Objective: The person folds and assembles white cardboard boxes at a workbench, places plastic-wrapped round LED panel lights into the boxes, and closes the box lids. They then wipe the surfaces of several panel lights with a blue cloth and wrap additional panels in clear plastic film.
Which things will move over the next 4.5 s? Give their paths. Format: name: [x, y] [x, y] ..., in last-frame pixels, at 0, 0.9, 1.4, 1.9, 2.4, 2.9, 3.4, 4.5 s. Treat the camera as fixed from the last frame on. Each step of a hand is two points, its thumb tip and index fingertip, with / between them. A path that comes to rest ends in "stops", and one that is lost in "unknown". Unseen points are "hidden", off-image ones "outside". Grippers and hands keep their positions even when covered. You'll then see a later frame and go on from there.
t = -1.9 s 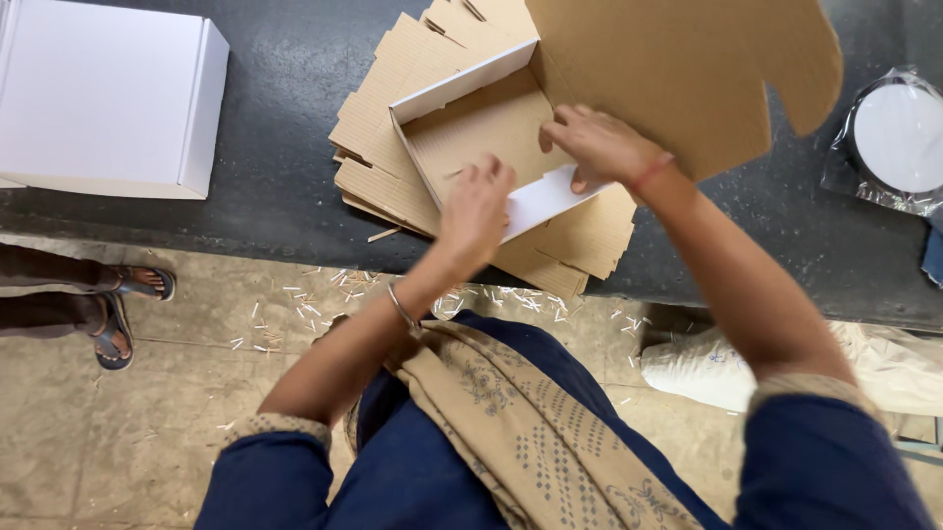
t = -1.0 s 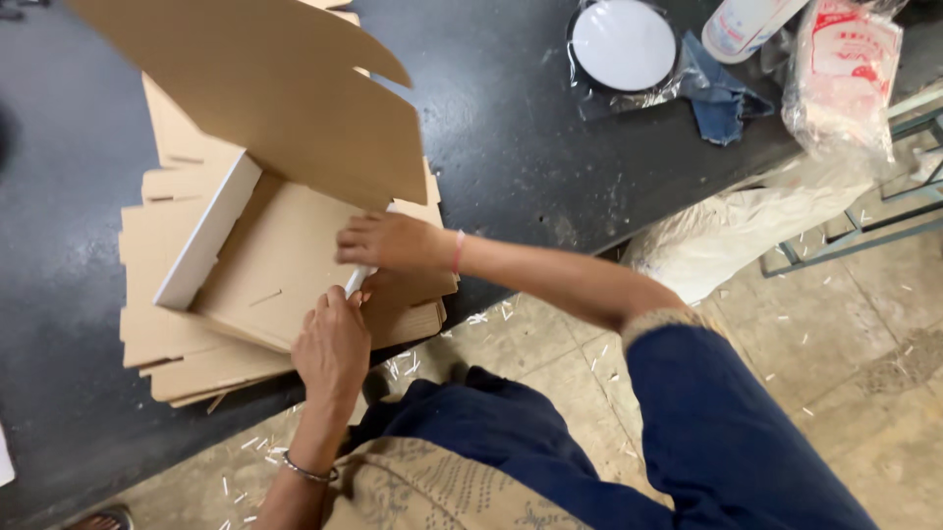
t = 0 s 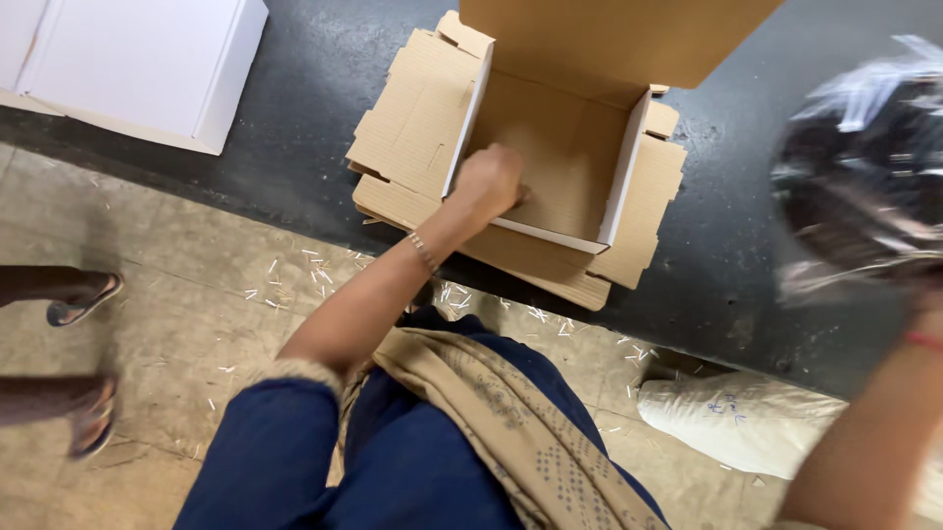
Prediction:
white cardboard box: [548, 155] [548, 155] [559, 146] [550, 165] [549, 147] [587, 31] [598, 25] [603, 44]
plastic-wrapped round panel light: [808, 191] [559, 155] [543, 163] hidden hidden hidden hidden hidden
left hand: [525, 190]/[508, 182] [379, 94]/[345, 43] outside [458, 146]/[486, 128] [469, 204]/[480, 125] outside outside [555, 35]/outside

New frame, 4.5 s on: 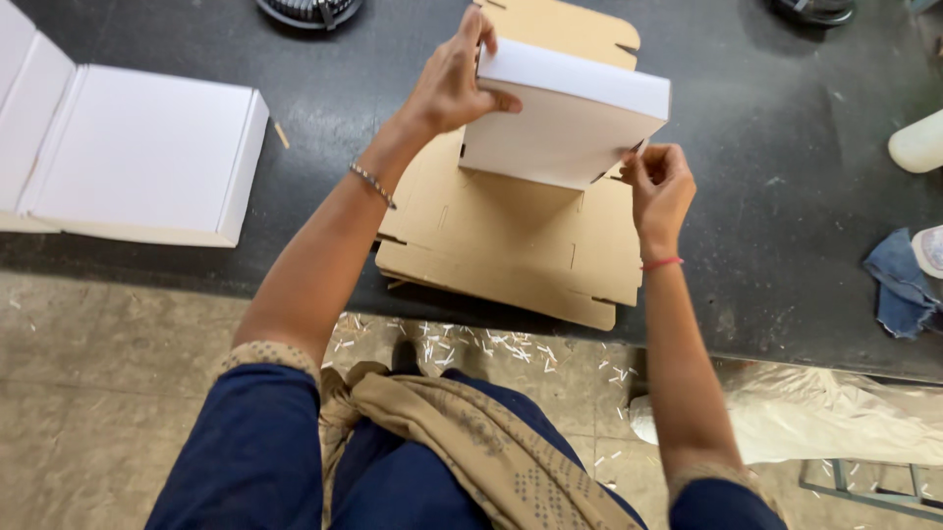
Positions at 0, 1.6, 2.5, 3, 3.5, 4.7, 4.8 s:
white cardboard box: [563, 115] [207, 131] hidden hidden hidden hidden hidden
flat brown cardboard box blank: [508, 213] [508, 213] [508, 213] [508, 213] [508, 213] [525, 201] [525, 197]
left hand: [521, 112]/[486, 43] [154, 193]/[121, 219] unknown
right hand: [634, 154]/[640, 159] [265, 60]/[258, 71] unknown

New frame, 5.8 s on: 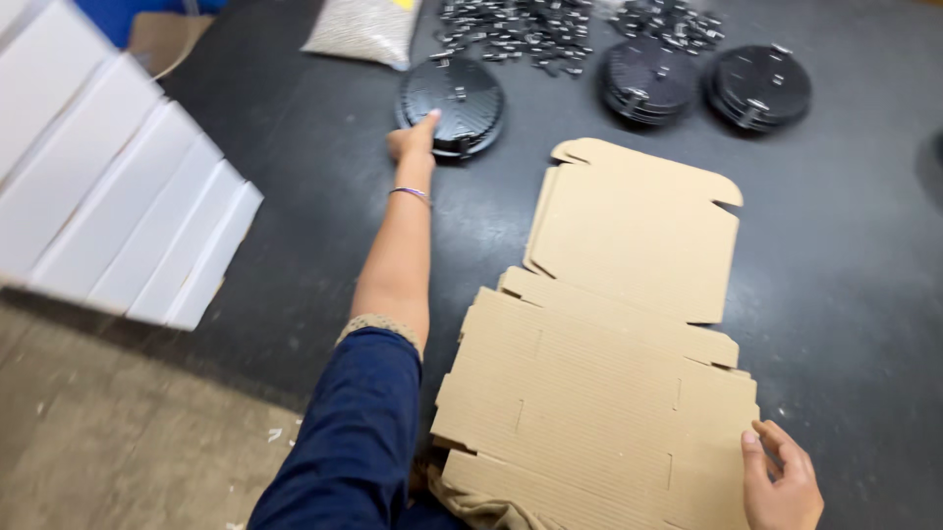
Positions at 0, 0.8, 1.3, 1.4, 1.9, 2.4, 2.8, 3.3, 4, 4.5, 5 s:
flat brown cardboard box blank: [611, 346] [601, 327] stops
round black-rimmed panel light: [451, 135] [785, 379] [887, 444] [916, 435] [853, 365] stops
round black-rimmed panel light: [449, 102] [760, 340] [873, 446] [861, 435] outside outside stops
round black-rimmed panel light: [754, 112] [754, 112] [754, 112] [754, 112] [754, 112] [754, 112] [754, 112] [754, 112] [786, 173] [847, 221] [868, 235]
round black-rimmed panel light: [759, 84] [759, 84] [759, 84] [759, 84] [759, 84] [759, 84] [759, 84] [759, 84] [790, 143] [822, 231] outside
left hand: [442, 96]/[416, 121] [745, 322]/[725, 301] [843, 386]/[813, 377] [851, 382]/[821, 370] [768, 313]/[739, 307] [741, 292]/[732, 288] [784, 252]/[767, 235] [733, 100]/[695, 95] [750, 144]/[733, 116] [780, 217]/[773, 218] outside
right hand: [748, 432]/[758, 424] [892, 435]/[830, 398] outside outside outside outside outside outside outside outside outside

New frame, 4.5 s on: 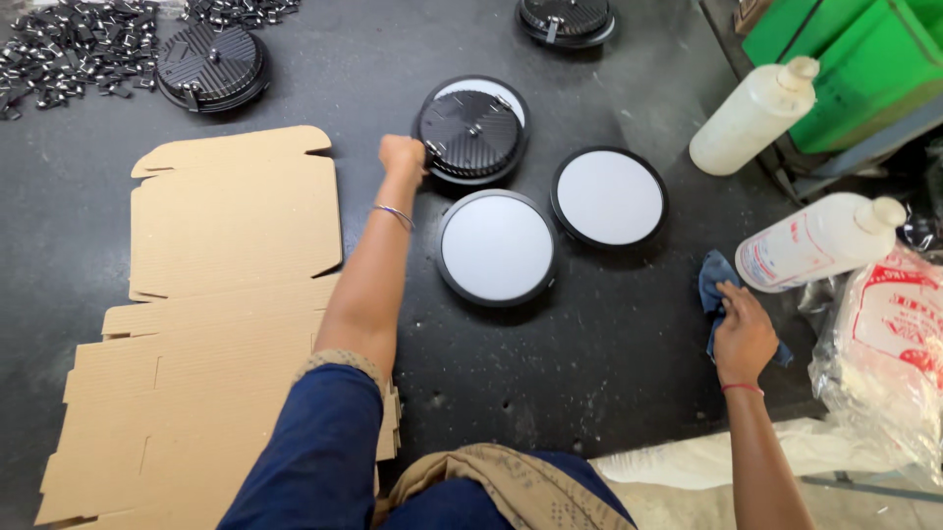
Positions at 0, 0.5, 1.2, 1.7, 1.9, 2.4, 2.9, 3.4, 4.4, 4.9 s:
round black-rimmed panel light: [470, 134] [634, 245] [605, 354] stops
blue cloth: [725, 294] [733, 309] [845, 240] [755, 295] [748, 313] [840, 246] [679, 347] [618, 313] [569, 407] [660, 329]
white bottle with printed label: [815, 241] [815, 241] [792, 240] [831, 216] [836, 243] [789, 247] [793, 266] stops
left hand: [419, 139]/[419, 142] [590, 218]/[621, 194] [574, 434]/[606, 414] [498, 375]/[510, 362] [488, 383]/[498, 371] [473, 394]/[480, 381] [536, 356]/[531, 331] [555, 365]/[550, 323] [537, 340]/[549, 327] [550, 350]/[555, 323]
right hand: [729, 301]/[722, 287] [759, 307]/[758, 290] [833, 206]/[843, 195] [814, 257]/[779, 250] [788, 277]/[758, 272] [920, 207]/[898, 230] [711, 316]/[711, 314] [618, 341]/[601, 304] [587, 431]/[560, 406] [674, 370]/[654, 343]

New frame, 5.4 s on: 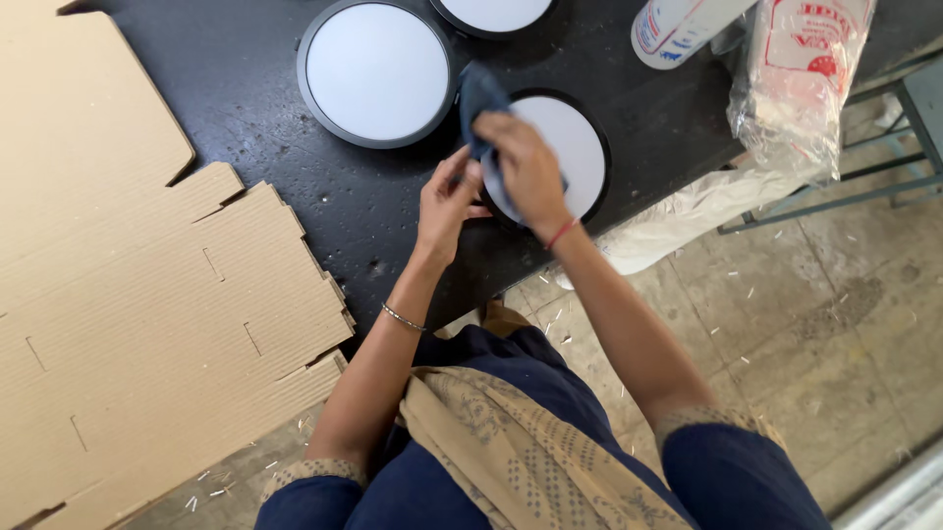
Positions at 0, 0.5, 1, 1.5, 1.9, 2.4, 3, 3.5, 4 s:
blue cloth: [486, 115] [543, 215] [443, 37] [371, 14] [306, 106] [389, 160] [298, 32] [380, 142] [309, 15]
left hand: [477, 170]/[478, 147] [486, 176]/[475, 143] [391, 146]/[366, 145] [369, 152]/[329, 127] [370, 151]/[335, 128] [318, 151]/[331, 132] [346, 144]/[326, 128] [346, 141]/[323, 125] [351, 147]/[322, 126]
right hand: [511, 148]/[488, 127] [565, 236]/[541, 222] [467, 27]/[443, 6] [394, 46]/[358, 34] [336, 98]/[297, 100] [422, 161]/[383, 173] [346, 41]/[310, 41] [416, 161]/[388, 153] [344, 39]/[310, 30]

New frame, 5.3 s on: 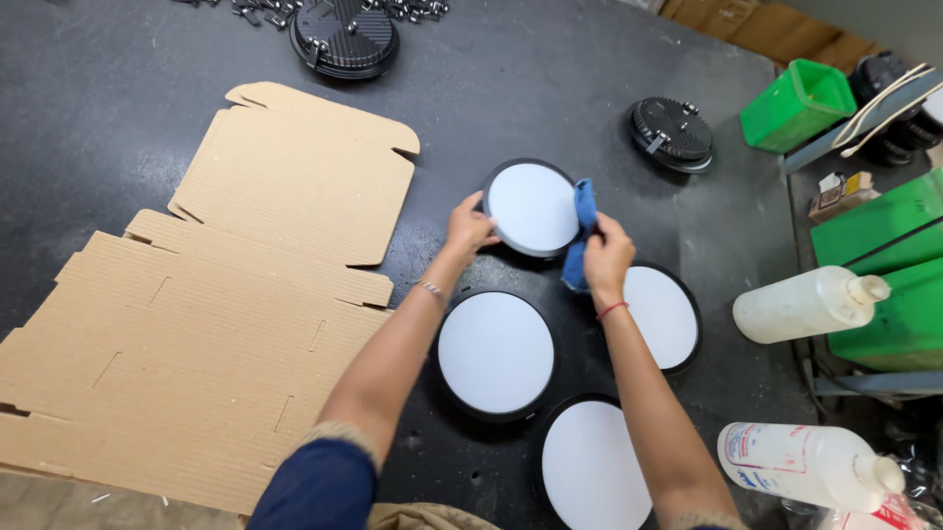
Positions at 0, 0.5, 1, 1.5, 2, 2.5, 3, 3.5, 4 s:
blue cloth: [582, 233] [540, 165] [551, 173] [479, 218] [530, 243] [584, 207] [535, 260] [649, 339] [695, 327]
left hand: [500, 216]/[487, 183] [483, 234]/[472, 202] [485, 234]/[471, 202] [458, 214]/[467, 202] [496, 222]/[490, 200] [498, 221]/[491, 198] [487, 209]/[475, 182] [592, 322]/[600, 290] [590, 325]/[593, 285]
right hand: [592, 230]/[589, 212] [533, 181]/[528, 161] [538, 182]/[537, 156] [488, 245]/[465, 224] [542, 263]/[520, 243] [588, 235]/[574, 214] [547, 283]/[545, 261] [643, 368]/[631, 338] [673, 346]/[687, 316]

